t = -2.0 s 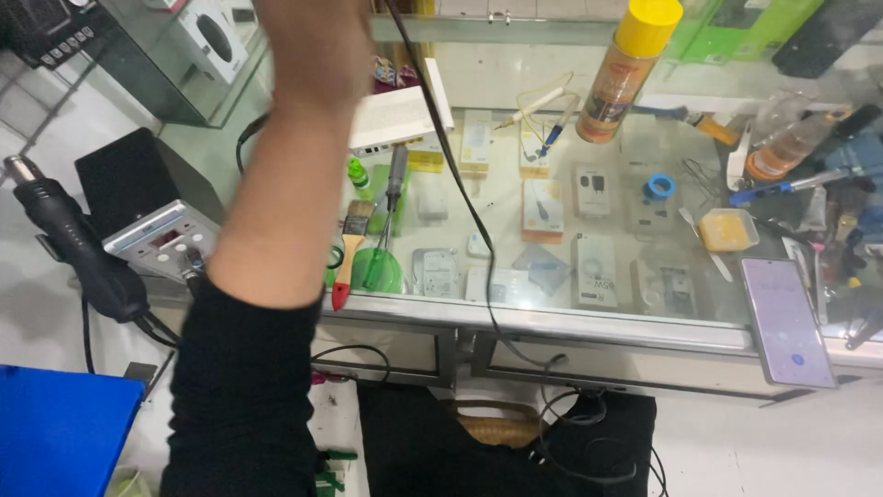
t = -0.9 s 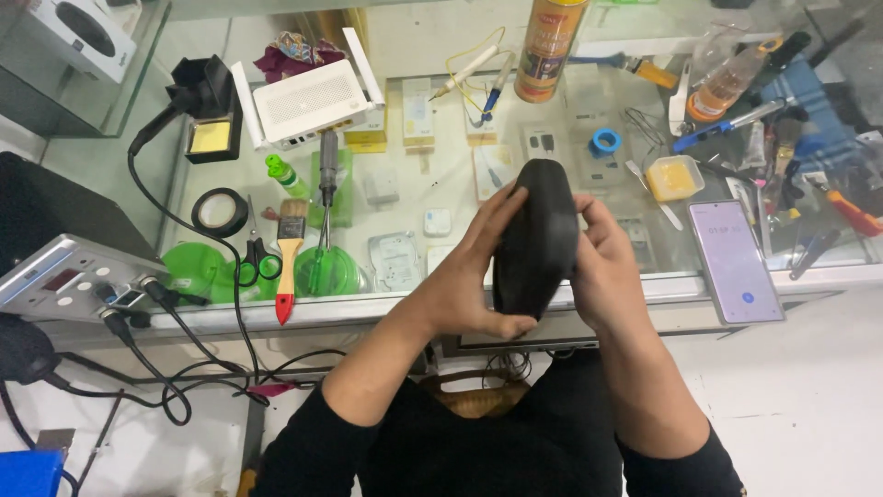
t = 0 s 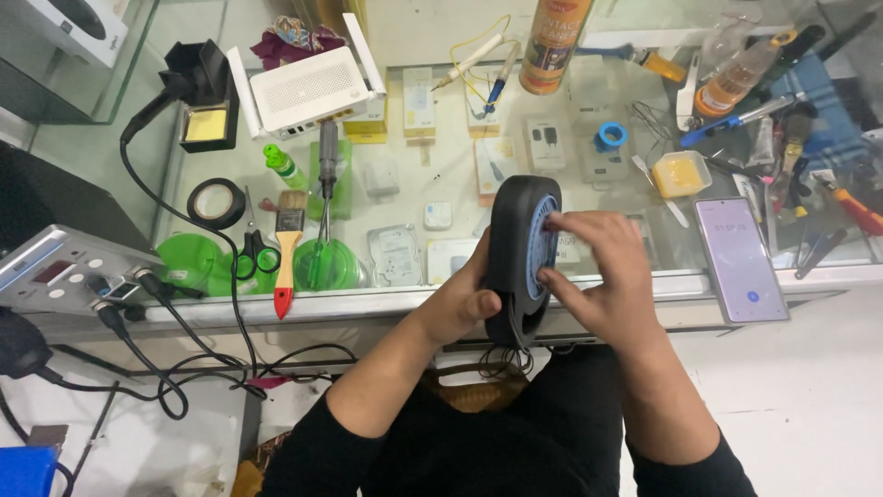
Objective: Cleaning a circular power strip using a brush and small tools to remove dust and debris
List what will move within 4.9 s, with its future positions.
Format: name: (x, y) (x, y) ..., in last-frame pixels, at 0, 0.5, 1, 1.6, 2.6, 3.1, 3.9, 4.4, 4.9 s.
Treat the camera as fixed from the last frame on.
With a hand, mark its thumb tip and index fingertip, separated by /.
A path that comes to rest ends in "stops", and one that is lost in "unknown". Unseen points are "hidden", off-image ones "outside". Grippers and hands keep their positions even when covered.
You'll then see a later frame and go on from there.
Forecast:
black and blue cord reel power strip: (526, 258) (533, 260) (549, 270) (517, 250) (523, 258) (527, 272) (505, 251) (517, 224) (502, 221)
left hand: (510, 297)/(519, 207) (540, 354)/(515, 198) (544, 369)/(530, 235) (523, 336)/(492, 193) (524, 362)/(501, 217) (531, 352)/(522, 241) (505, 313)/(491, 200) (456, 225)/(476, 229) (492, 210)/(468, 192)
right hand: (537, 266)/(553, 215) (561, 258)/(561, 221) (574, 251)/(569, 217) (539, 238)/(538, 210) (557, 250)/(556, 214) (550, 249)/(551, 212) (521, 222)/(526, 245) (546, 173)/(538, 166) (503, 168)/(506, 150)

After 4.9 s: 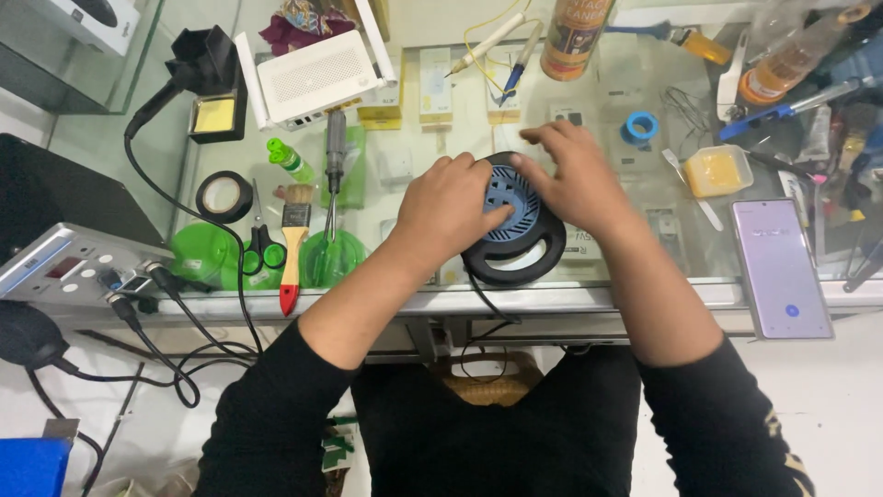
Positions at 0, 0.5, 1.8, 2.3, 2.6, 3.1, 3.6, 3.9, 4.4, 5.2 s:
black and blue cord reel power strip: (515, 221) (512, 220) (495, 221) (487, 224) stops
left hand: (503, 209)/(478, 189) (499, 216)/(508, 188) (445, 192)/(460, 165) (445, 192)/(457, 168) stops
right hand: (518, 164)/(522, 143) (544, 238)/(550, 193) (531, 221)/(513, 197) (478, 209)/(482, 169) (488, 210)/(481, 193) (482, 215)/(516, 212) (501, 238)/(475, 218) (495, 231)/(478, 206) (493, 225)/(469, 208) (501, 221)/(487, 213)

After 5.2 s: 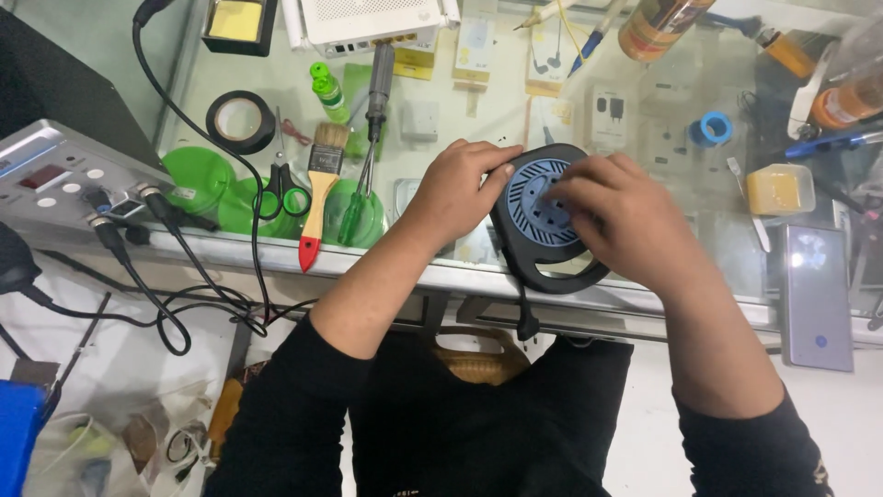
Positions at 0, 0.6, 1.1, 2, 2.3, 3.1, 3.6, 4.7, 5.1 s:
black and blue cord reel power strip: (550, 215) (555, 213) (574, 194) (557, 201) (555, 202) (554, 206) (542, 197) (579, 202) (562, 200)
white test probe with yellow wire: (552, 8) (552, 8) (552, 8) (552, 8) (552, 8) (552, 8) hidden (473, 219) (524, 231)
blue and clear LED test probe: (595, 34) (595, 34) (595, 34) (595, 34) (595, 34) (594, 37) hidden (732, 256) (687, 235)
left hand: (506, 164)/(523, 147) (538, 326)/(550, 317) (533, 256)/(542, 235) (578, 268)/(570, 250) (572, 260)/(559, 254) (488, 177)/(493, 171) (477, 174)/(485, 170) (557, 230)/(562, 216) (586, 254)/(585, 250)
right hand: (567, 209)/(554, 197) (629, 223)/(604, 192) (614, 225)/(603, 198) (619, 224)/(602, 202) (617, 224)/(605, 199) (613, 12)/(620, 27) (550, 2)/outside (703, 245)/(734, 237) (689, 236)/(685, 219)

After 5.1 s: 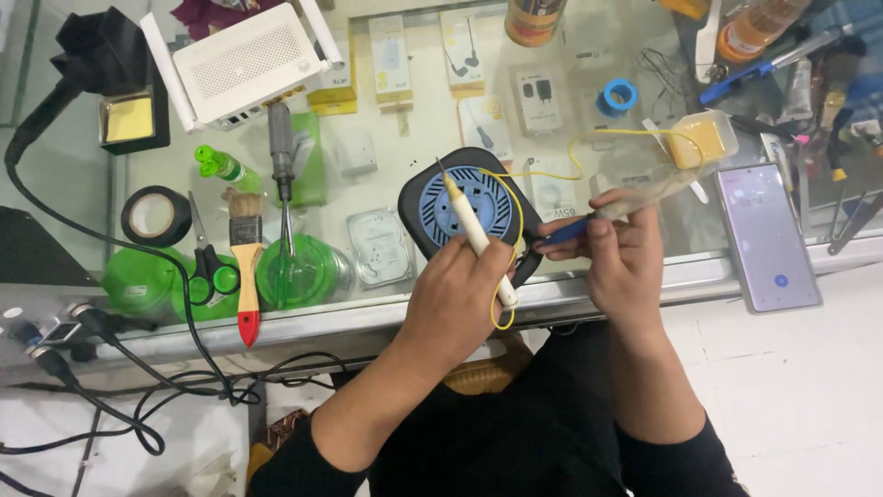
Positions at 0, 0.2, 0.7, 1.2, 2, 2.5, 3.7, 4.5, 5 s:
white test probe with yellow wire: (477, 237) (458, 239) (458, 236) (455, 240) (457, 240) (456, 240) (423, 176) (472, 187) (445, 196)
blue and clear LED test probe: (610, 214) (595, 207) (575, 199) (563, 206) (577, 239) (580, 242) (588, 237) stops
left hand: (508, 262)/(506, 258) (504, 270)/(494, 265) (503, 270)/(493, 258) (501, 271)/(491, 264) (503, 272)/(492, 263) (487, 280)/(489, 237) (453, 201)/(438, 203) (481, 215)/(453, 196) (481, 223)/(460, 209)
right hand: (603, 219)/(600, 200) (563, 227)/(575, 198) (550, 225)/(550, 194) (528, 251)/(521, 214) (520, 262)/(517, 242) (518, 261)/(518, 257) stops

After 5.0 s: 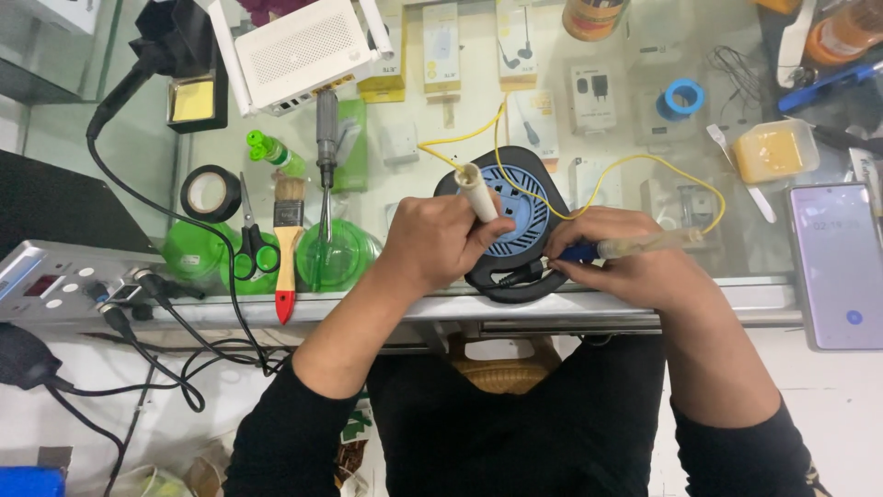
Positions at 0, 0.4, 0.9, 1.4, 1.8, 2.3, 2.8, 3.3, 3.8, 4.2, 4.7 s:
white test probe with yellow wire: (477, 193) (510, 203) (514, 199) (514, 181) (513, 177) (521, 169) (516, 167) (409, 166) (446, 174) (473, 145) (451, 144)
left hand: (510, 224)/(491, 208) (526, 228)/(503, 197) (526, 226)/(500, 195) (529, 207)/(504, 185) (527, 203)/(501, 190) (535, 189)/(510, 176) (536, 189)/(508, 176) (466, 200)/(466, 203) (479, 188)/(475, 190) (502, 165)/(492, 169) (491, 167)/(487, 174)

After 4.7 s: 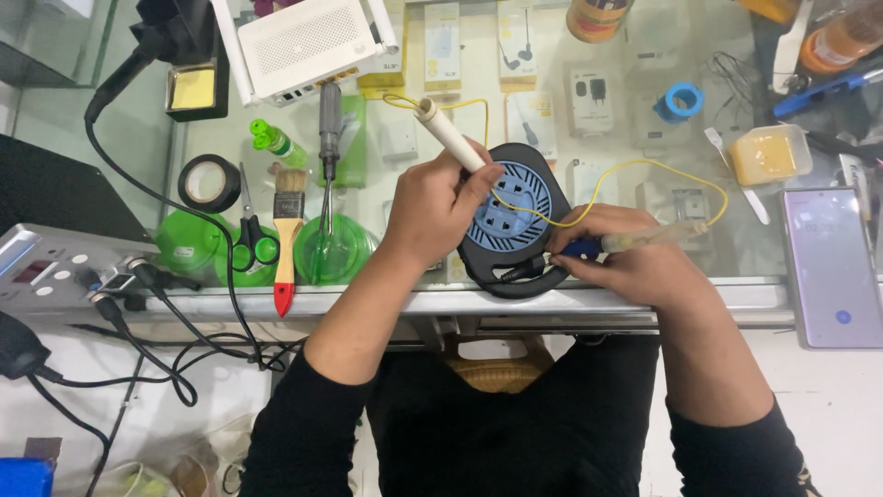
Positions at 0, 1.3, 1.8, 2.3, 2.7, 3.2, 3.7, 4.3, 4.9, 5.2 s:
white test probe with yellow wire: (455, 141) (485, 265) (492, 277) (492, 282) (427, 175) (479, 126) (473, 127) (465, 137) (460, 133) (484, 150)
blue and clear LED test probe: (621, 242) (634, 238) (635, 224) (632, 212) (636, 217) (633, 226) stops
left hand: (495, 164)/(490, 171) (509, 244)/(515, 223) (525, 264)/(517, 231) (526, 269)/(523, 235) (475, 183)/(485, 172) (511, 154)/(497, 165) (507, 153)/(496, 164) (501, 166)/(495, 177) (499, 170)/(495, 181) (503, 188)/(496, 196)
right hand: (552, 260)/(553, 253) (551, 261)/(555, 249) (555, 259)/(560, 240) stops

